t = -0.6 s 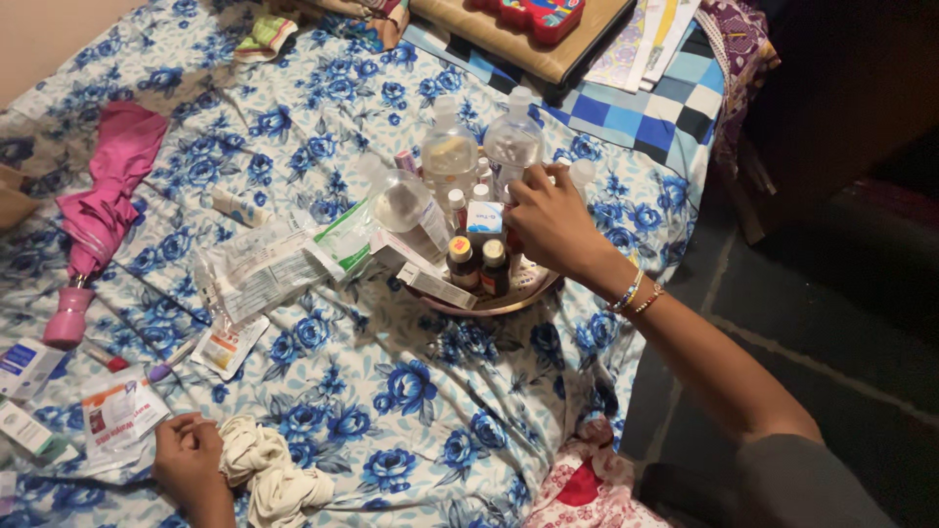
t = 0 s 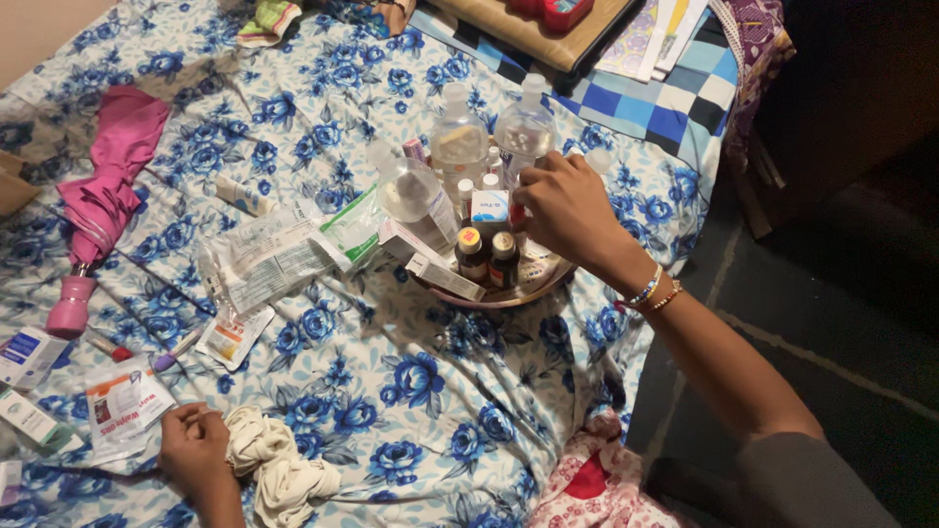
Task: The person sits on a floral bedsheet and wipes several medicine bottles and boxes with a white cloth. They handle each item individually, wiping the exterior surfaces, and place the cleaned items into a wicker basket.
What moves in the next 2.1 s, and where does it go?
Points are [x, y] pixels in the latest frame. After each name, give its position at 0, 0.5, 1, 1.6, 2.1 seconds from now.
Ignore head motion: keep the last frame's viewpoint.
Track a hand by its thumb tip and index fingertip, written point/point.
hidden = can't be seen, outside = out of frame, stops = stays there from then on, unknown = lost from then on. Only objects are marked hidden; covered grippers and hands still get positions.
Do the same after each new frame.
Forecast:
small clear glass vial: hidden hidden [520, 182] [479, 160] [141, 481]
left hand: [205, 412]/[203, 410] [206, 410]/[206, 408] [202, 410]/[203, 407] [198, 410]/[196, 405] [161, 437]/[163, 434]
right hand: [524, 224]/[525, 220] [525, 212]/[531, 209] [542, 204]/[530, 193] [529, 178]/[498, 174] [148, 486]/[172, 453]

